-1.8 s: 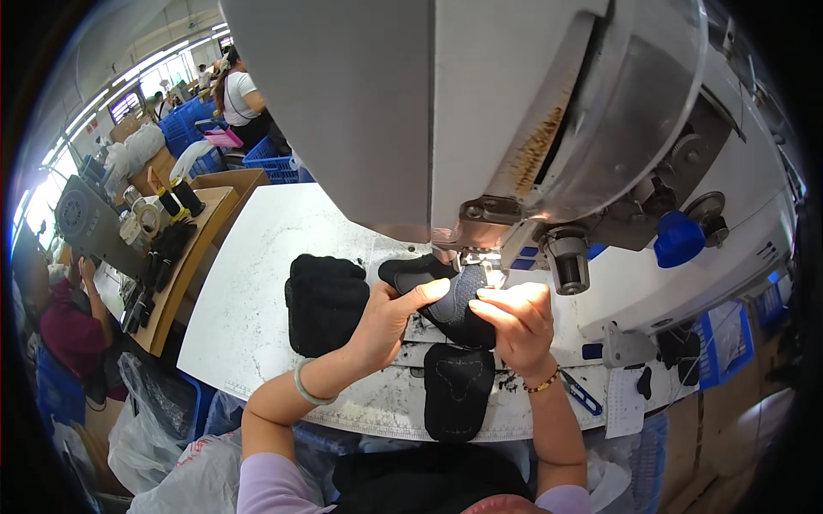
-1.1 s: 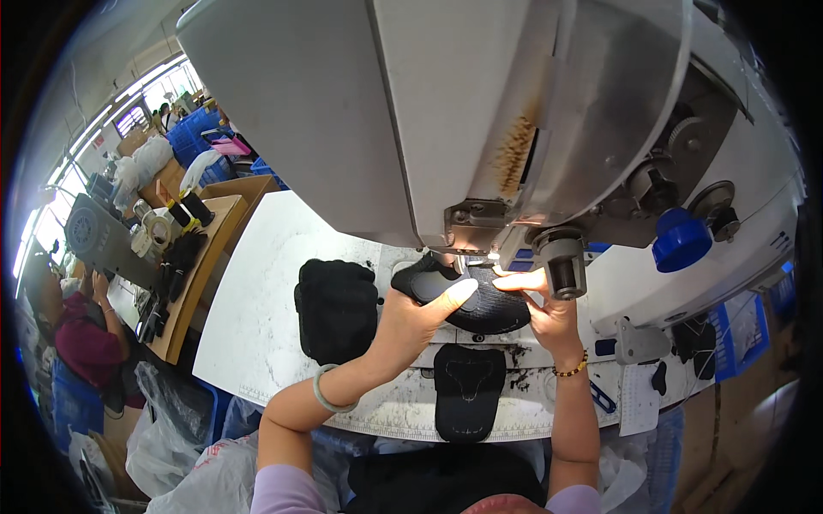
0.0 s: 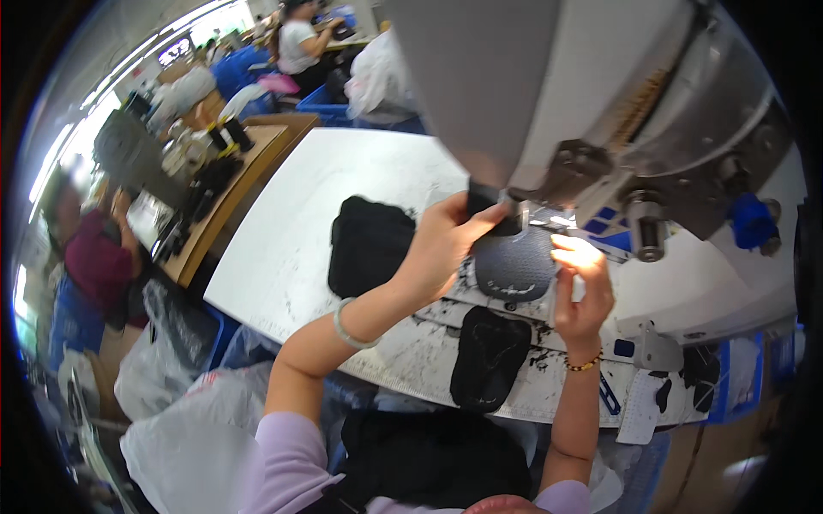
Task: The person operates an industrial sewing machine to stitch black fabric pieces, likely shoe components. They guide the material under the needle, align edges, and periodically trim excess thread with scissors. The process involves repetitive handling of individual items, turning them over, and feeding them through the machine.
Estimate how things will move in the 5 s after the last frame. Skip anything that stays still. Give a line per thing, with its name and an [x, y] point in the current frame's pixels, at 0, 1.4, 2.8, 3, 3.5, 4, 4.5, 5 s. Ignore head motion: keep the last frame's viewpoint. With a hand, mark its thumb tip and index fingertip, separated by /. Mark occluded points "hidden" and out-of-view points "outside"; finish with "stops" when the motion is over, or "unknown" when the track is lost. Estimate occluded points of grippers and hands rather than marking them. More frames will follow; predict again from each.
black mesh shoe tongue: [508, 251] [375, 237] hidden hidden hidden hidden hidden hidden
stack of black shoe tongues: [368, 247] [371, 245] [382, 278] [380, 282] [374, 292] [377, 291] [377, 290] [371, 304]
white rubber band: hidden hidden hidden hidden [570, 375] [571, 372] [598, 356] [367, 296]
left hand: [499, 208]/[507, 209] [381, 278]/[341, 217] [372, 312]/[371, 237] [376, 320]/[360, 240] [373, 312]/[360, 250] [368, 313]/[365, 246] [361, 314]/[365, 251] [379, 317]/[384, 265]
right hand: [563, 267]/[559, 254] [354, 185]/[367, 211] [389, 319]/[390, 221] [392, 321]/[399, 231] [532, 337]/[539, 332] [569, 383]/[574, 383] [611, 351]/[605, 348] [385, 319]/[366, 274]

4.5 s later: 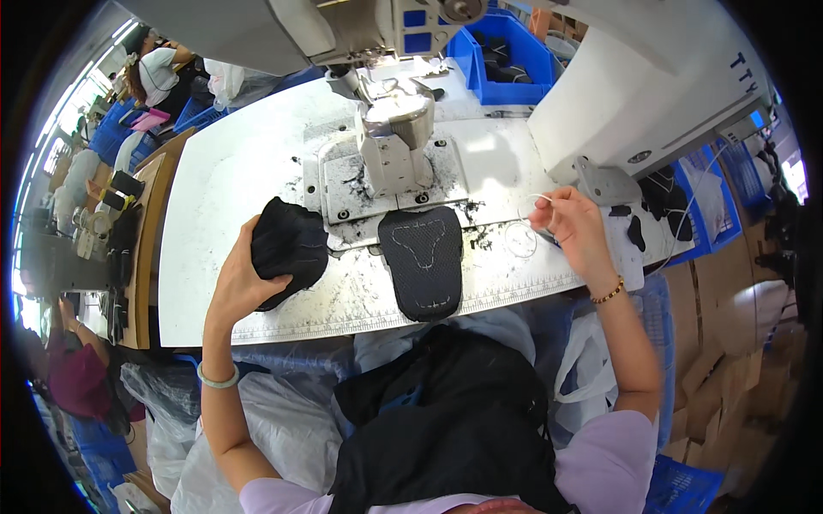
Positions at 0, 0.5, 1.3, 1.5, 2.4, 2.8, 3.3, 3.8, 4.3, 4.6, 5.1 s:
stack of black shoe tongues: [288, 248] [283, 260] [282, 260] [274, 239] [277, 264] [134, 465] outside [233, 482] hidden hidden hidden
white rubber band: [538, 211] [268, 254] [279, 257] [277, 250] [272, 243] [59, 409] outside [218, 471] hidden hidden hidden
left hand: [285, 278]/[261, 217] [300, 272]/[280, 220] [296, 267]/[273, 224] [276, 264]/[265, 222] [256, 272]/[280, 252] [99, 481]/[94, 434] outside [226, 490]/[202, 473] unknown
right hand: [552, 202]/[544, 202] [302, 269]/[259, 235] [313, 264]/[251, 224] [319, 269]/[285, 179] [368, 205]/[348, 187] [296, 356]/[275, 363] outside outside [304, 437]/[308, 431] [454, 276]/[458, 270] [505, 59]/[508, 53]

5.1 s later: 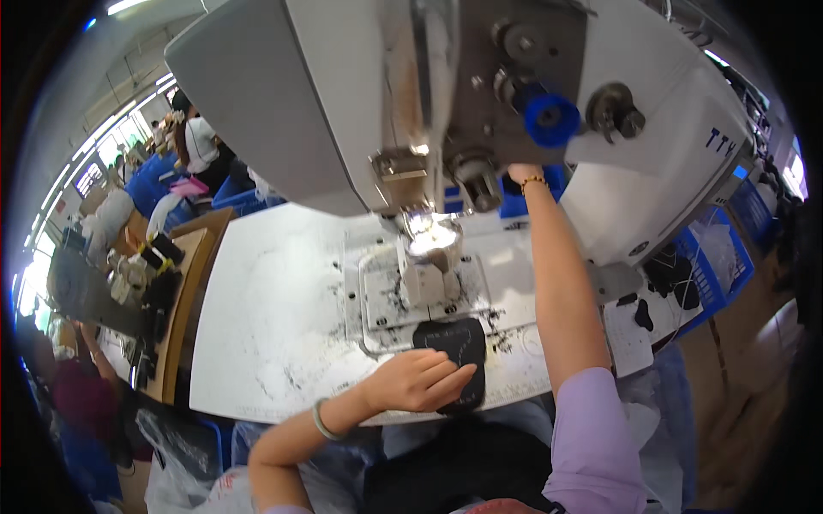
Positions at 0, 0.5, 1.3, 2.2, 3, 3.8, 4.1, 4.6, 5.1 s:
bundle of small black patches: hidden hidden [511, 177] [486, 315] [488, 313] [503, 290] [502, 265] stops
white rubber band: hidden hidden hidden [480, 313] [480, 337] [562, 419] hidden hidden hidden
left hand: [456, 380]/[471, 365] [435, 355]/[435, 351] [418, 326]/[432, 331] [492, 327]/[474, 314] [470, 303]/[481, 304] [490, 283]/[493, 290] [505, 262]/[487, 254] [507, 259]/[483, 235] [428, 334]/[432, 317]
right hand: [520, 166]/[523, 158] [540, 191]/[543, 182] [517, 198]/[515, 170] [501, 345]/[511, 341] [505, 369]/[512, 364] [584, 410]/[580, 410] [559, 390]/[562, 378] [529, 423]/[530, 422] [547, 340]/[551, 332]

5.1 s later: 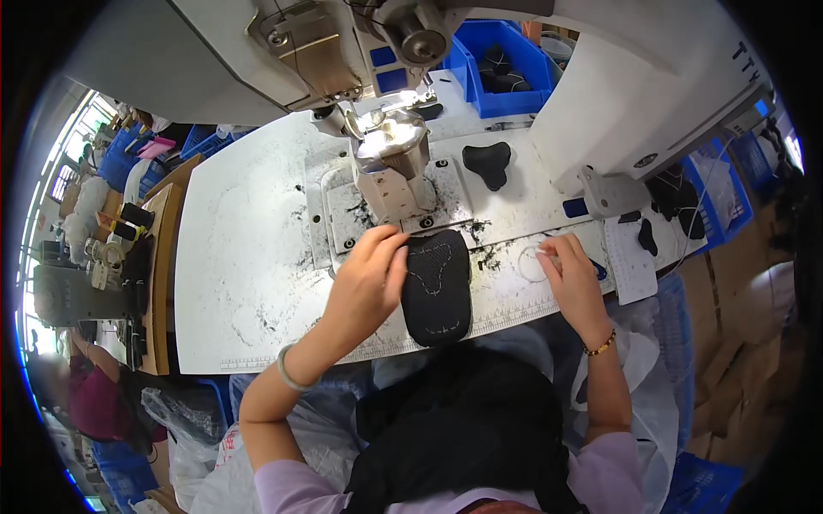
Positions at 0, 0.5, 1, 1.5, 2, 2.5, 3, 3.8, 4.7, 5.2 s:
bundle of small black patches: [487, 163] [487, 163] [474, 168] [485, 194] [501, 182] stops
black mesh shoe tongue: [437, 288] [437, 288] [437, 288] [437, 288] [415, 263] [398, 229] [391, 227] [393, 232] [360, 233] [369, 182]
small black T-shaped patch: hidden hidden hidden hidden [489, 192] [398, 213] [393, 203] [393, 207] [345, 210] [347, 157]
left hand: [402, 253]/[405, 233] [355, 270]/[357, 260] [412, 282]/[403, 242] [417, 277]/[405, 244] [385, 237]/[386, 227] [359, 196]/[377, 183] [387, 210]/[399, 210] [392, 212]/[396, 209] [342, 200]/[353, 196] [347, 140]/[355, 132]
right hand: [542, 258]/[547, 248] [506, 195]/[508, 144] [473, 182]/[477, 158] [504, 198]/[498, 180] [500, 194]/[505, 177] [411, 206]/[427, 192] [411, 205]/[431, 175] [409, 205]/[430, 174] [407, 232]/[369, 229] [418, 192]/[377, 167]

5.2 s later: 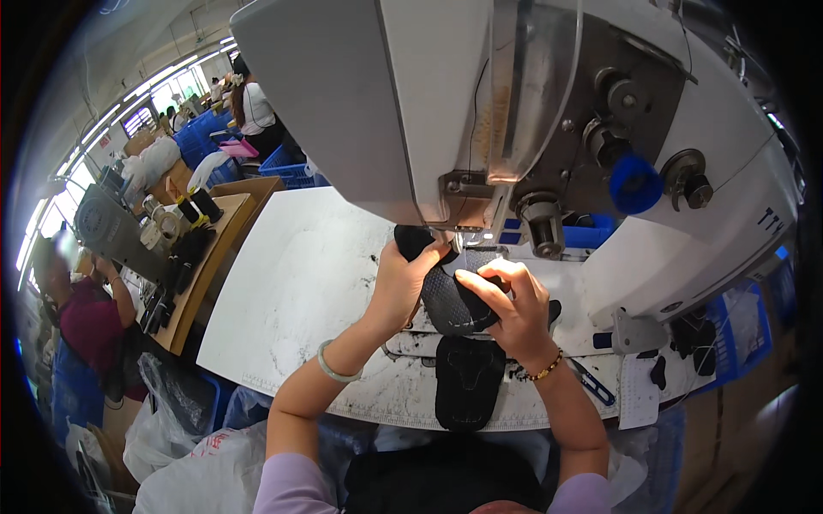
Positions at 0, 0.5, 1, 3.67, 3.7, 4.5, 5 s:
small black T-shaped patch: [437, 257] [443, 260] [443, 266] [431, 277] [431, 278] [441, 278] [453, 279]
left hand: [441, 243]/[448, 237] [440, 249]/[448, 239] [443, 253]/[450, 255] [434, 258]/[438, 250] [435, 260]/[438, 250] [388, 281]/[396, 270] [435, 292]/[442, 268]
right hand: [483, 303]/[461, 276] [481, 306]/[459, 276] [484, 312]/[467, 283] [518, 279]/[507, 260] [517, 278]/[510, 262] [466, 295]/[461, 304] [468, 293]/[462, 297]

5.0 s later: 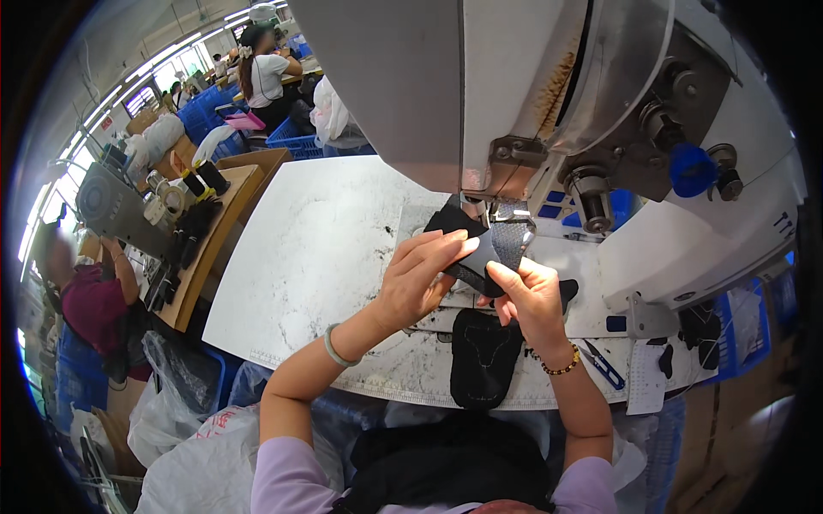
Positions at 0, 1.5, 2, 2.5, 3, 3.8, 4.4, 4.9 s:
small black T-shaped patch: [476, 253] [477, 242] [470, 237] hidden hidden hidden [466, 265] [482, 266]
left hand: [456, 266]/[468, 241] [453, 245]/[470, 232] [453, 241]/[465, 228] [457, 251]/[470, 236] [456, 256]/[472, 238] [455, 258]/[469, 231] [453, 273]/[477, 240] [457, 278]/[477, 242]
right hand: [491, 268]/[484, 273] [501, 270]/[491, 251] [494, 262]/[498, 247] [498, 264]/[499, 246] [497, 273]/[487, 256] [504, 256]/[501, 237] [498, 279]/[502, 268] [491, 299]/[489, 285]

